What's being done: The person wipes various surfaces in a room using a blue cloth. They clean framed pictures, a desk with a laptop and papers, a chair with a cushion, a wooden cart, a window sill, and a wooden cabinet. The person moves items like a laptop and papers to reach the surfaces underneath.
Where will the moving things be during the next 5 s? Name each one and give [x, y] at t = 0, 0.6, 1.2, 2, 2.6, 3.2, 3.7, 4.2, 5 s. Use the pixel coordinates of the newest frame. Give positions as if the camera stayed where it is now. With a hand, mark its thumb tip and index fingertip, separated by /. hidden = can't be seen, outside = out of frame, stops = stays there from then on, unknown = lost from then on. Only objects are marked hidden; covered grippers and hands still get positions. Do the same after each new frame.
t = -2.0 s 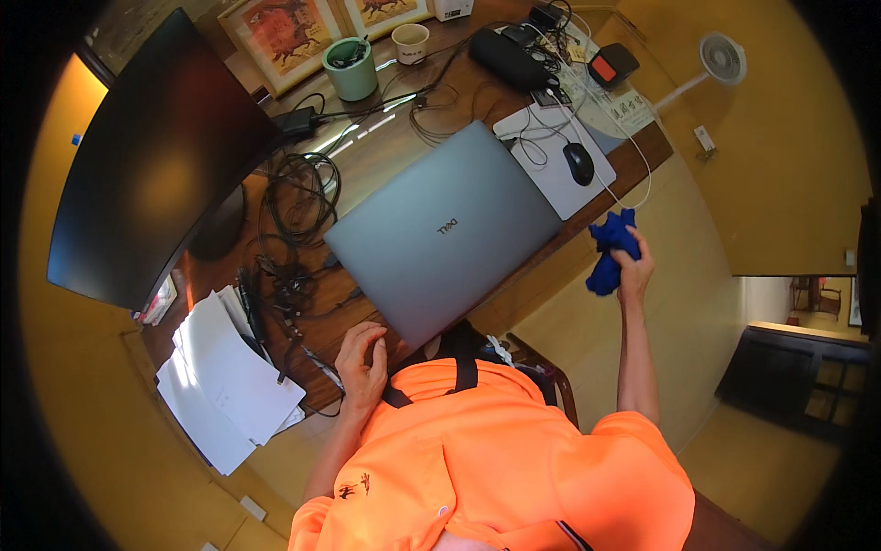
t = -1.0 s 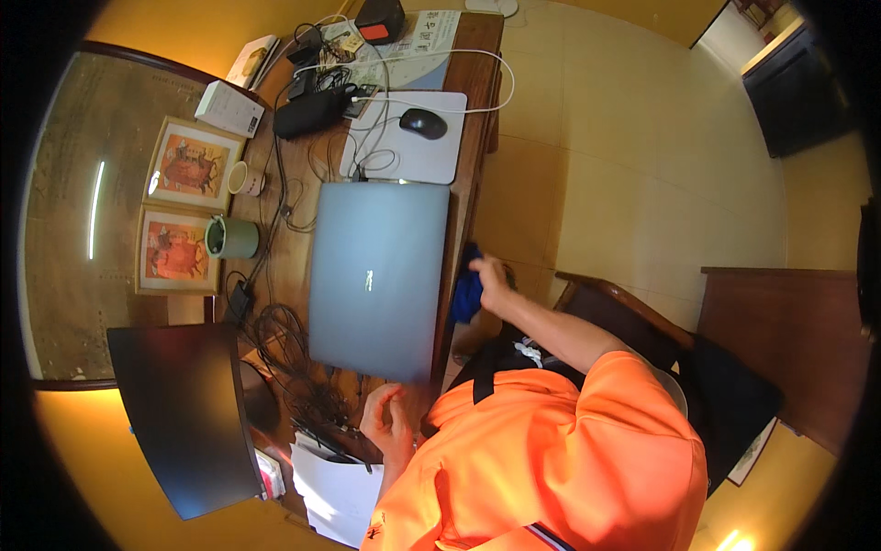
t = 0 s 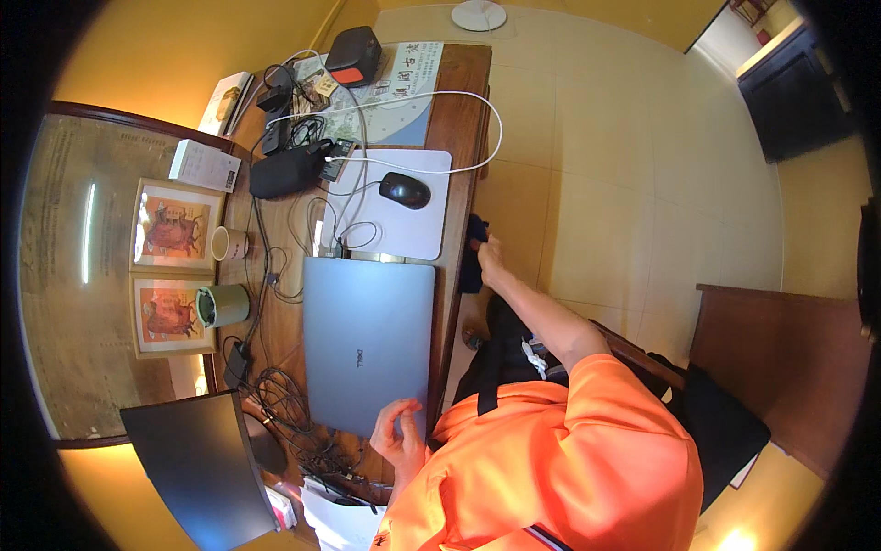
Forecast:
blue cloth: [472, 253] [494, 104] [509, 260] [477, 383] [440, 400] [426, 505] [420, 506] [420, 523] [431, 460]
left hand: [405, 408]/[410, 405] [442, 316]/[448, 310] [487, 310]/[485, 304] [482, 399]/[474, 382] [434, 422]/[447, 418] [423, 515]/[426, 513] [418, 517]/[419, 513] [423, 531]/[426, 525] [430, 466]/[434, 467]
right hand: [476, 245]/[478, 229] [491, 96]/[489, 81] [504, 250]/[486, 239] [499, 389]/[471, 408] [474, 390]/[472, 395] [449, 436]/[451, 436] [439, 456]/[441, 457] [442, 444]/[445, 443] [440, 451]/[443, 446]

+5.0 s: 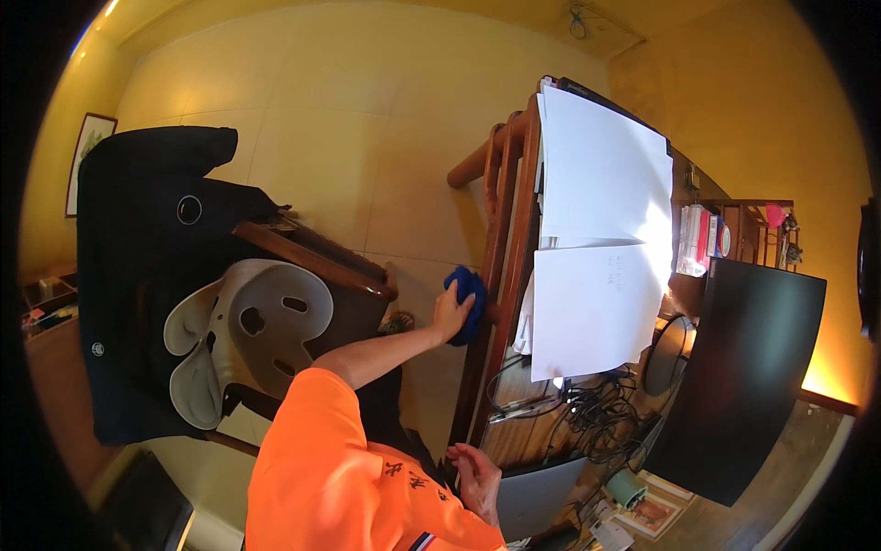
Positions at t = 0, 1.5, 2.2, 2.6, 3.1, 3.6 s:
blue cloth: [468, 303] [495, 232] [447, 437] [414, 526] [382, 488] [334, 498]
left hand: [471, 294]/[464, 278] [480, 265]/[506, 241] [437, 450]/[461, 445] [428, 508]/[438, 501] [350, 503]/[349, 486] [209, 368]/[209, 361]
right hand: [462, 457]/[458, 447] [465, 460]/[461, 452] [448, 532]/[445, 527] [428, 541]/[427, 534] [388, 496]/[390, 476] [339, 505]/[343, 486]

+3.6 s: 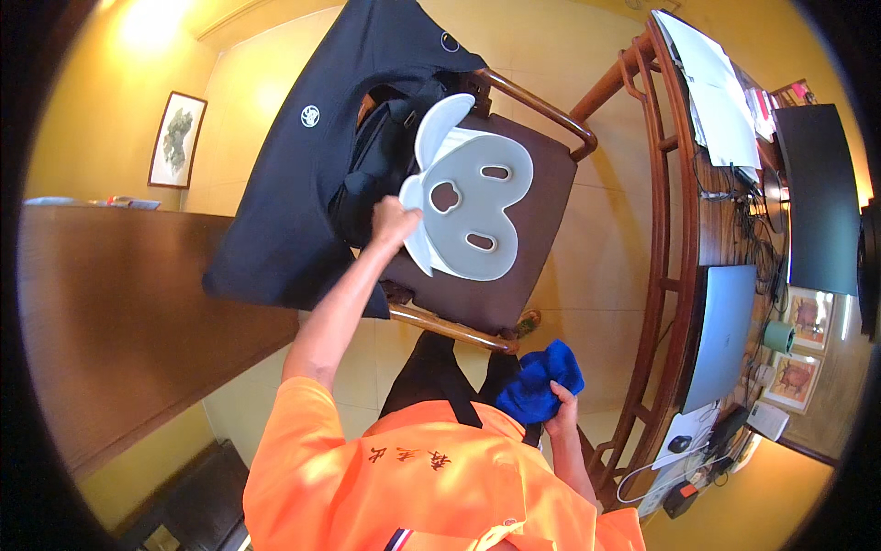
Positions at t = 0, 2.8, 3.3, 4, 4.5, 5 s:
blue cloth: [541, 382] [510, 413] [516, 408] [517, 413] [518, 419] hidden
white and grey seat support cushion: [461, 196] [564, 316] [575, 315] [574, 323] [573, 321] hidden
black bag: [379, 163] hidden [412, 151] [394, 169] [396, 158] [396, 158]
right hand: [552, 385]/[550, 365] [539, 392]/[524, 383] [546, 391]/[531, 381] [548, 400]/[532, 390] [546, 403]/[532, 396] unknown

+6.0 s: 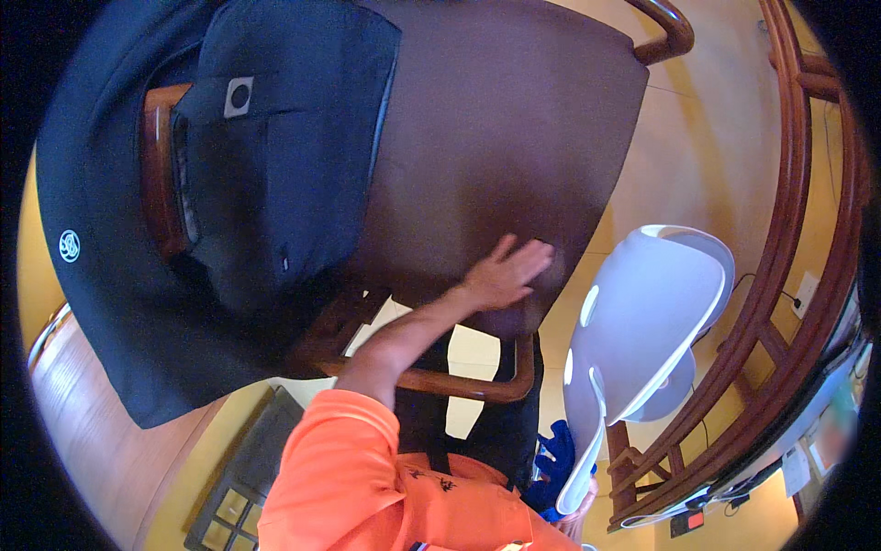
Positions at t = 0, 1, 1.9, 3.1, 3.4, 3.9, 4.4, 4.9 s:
blue cloth: hidden [501, 447] [474, 408] [514, 411] [499, 391] [491, 369] [569, 393] [598, 389]
white and grey seat support cushion: hidden [577, 211] [442, 191] [509, 302] stops
wooden armchair: [434, 179] [434, 179] [434, 179] [434, 179] [395, 161] [405, 138] [434, 191] [448, 209]
left hand: [529, 284]/[544, 248] [365, 395]/[398, 316] [265, 285]/[274, 242] [149, 369]/[97, 346] [109, 346]/[97, 304] [131, 339]/[124, 304] [232, 456]/[216, 425] [272, 490]/[253, 460]

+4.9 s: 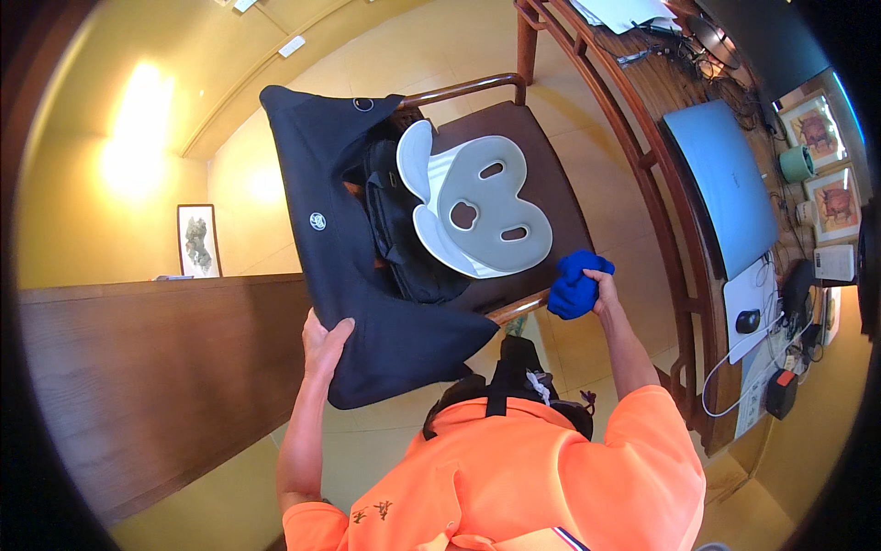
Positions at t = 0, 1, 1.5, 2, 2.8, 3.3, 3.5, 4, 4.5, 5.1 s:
blue cloth: [578, 284] [539, 408] [537, 406] [555, 413] [543, 391] [541, 366] [540, 341] [423, 200] [365, 78] [389, 42]
wooden armchair: [447, 220] [467, 211] [463, 215] [457, 219] [462, 211] [478, 201] stops
left hand: [348, 321]/[340, 301] [369, 294]/[365, 282] [353, 288]/[347, 274] [342, 297]/[344, 290] [349, 308]/[360, 293] [322, 285]/[327, 289] [314, 289]/[317, 294] [307, 233]/[310, 237] [305, 131]/[307, 136] [319, 60]/[319, 65]
right hand: [584, 269]/[580, 264] [553, 401]/[550, 388] [552, 400]/[545, 390] [569, 406]/[564, 400] [558, 391]/[555, 376] [567, 372]/[563, 351] [565, 348]/[565, 322] [427, 204]/[453, 182] [370, 65]/[389, 66] [396, 35]/[407, 39]

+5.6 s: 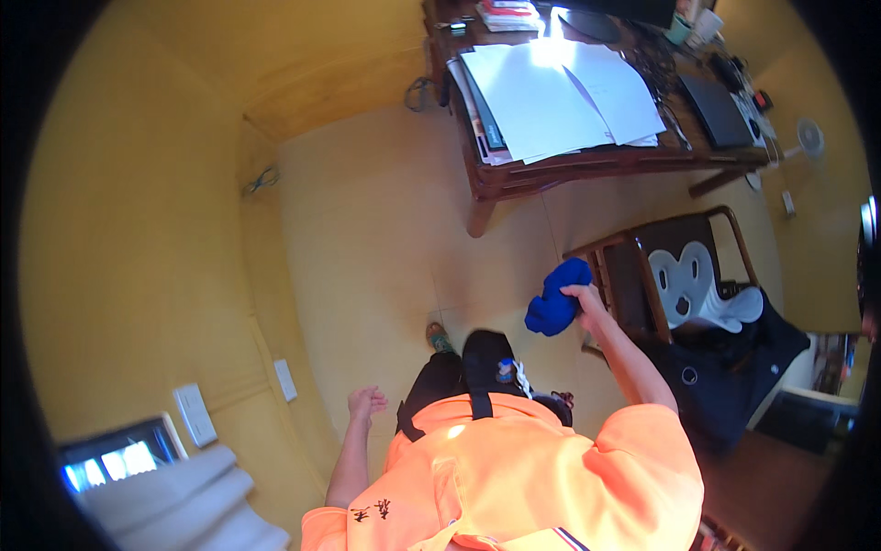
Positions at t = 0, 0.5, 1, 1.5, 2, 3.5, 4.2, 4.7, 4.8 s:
blue cloth: [556, 298] [523, 278] [495, 261] [470, 247] [388, 107] outside [553, 26] stops
left hand: [374, 386]/[377, 387] [321, 277]/[325, 279] [350, 181]/[352, 186] [325, 144]/[328, 148] [357, 118]/[361, 123] outside [532, 28]/[544, 35] [531, 31]/[542, 27] [530, 29]/[537, 24]
right hand: [565, 288]/[565, 280] [544, 205]/[558, 200] [543, 263]/[547, 260] [487, 245]/[501, 246] [391, 108]/[409, 101] outside [464, 39]/[471, 35] stops

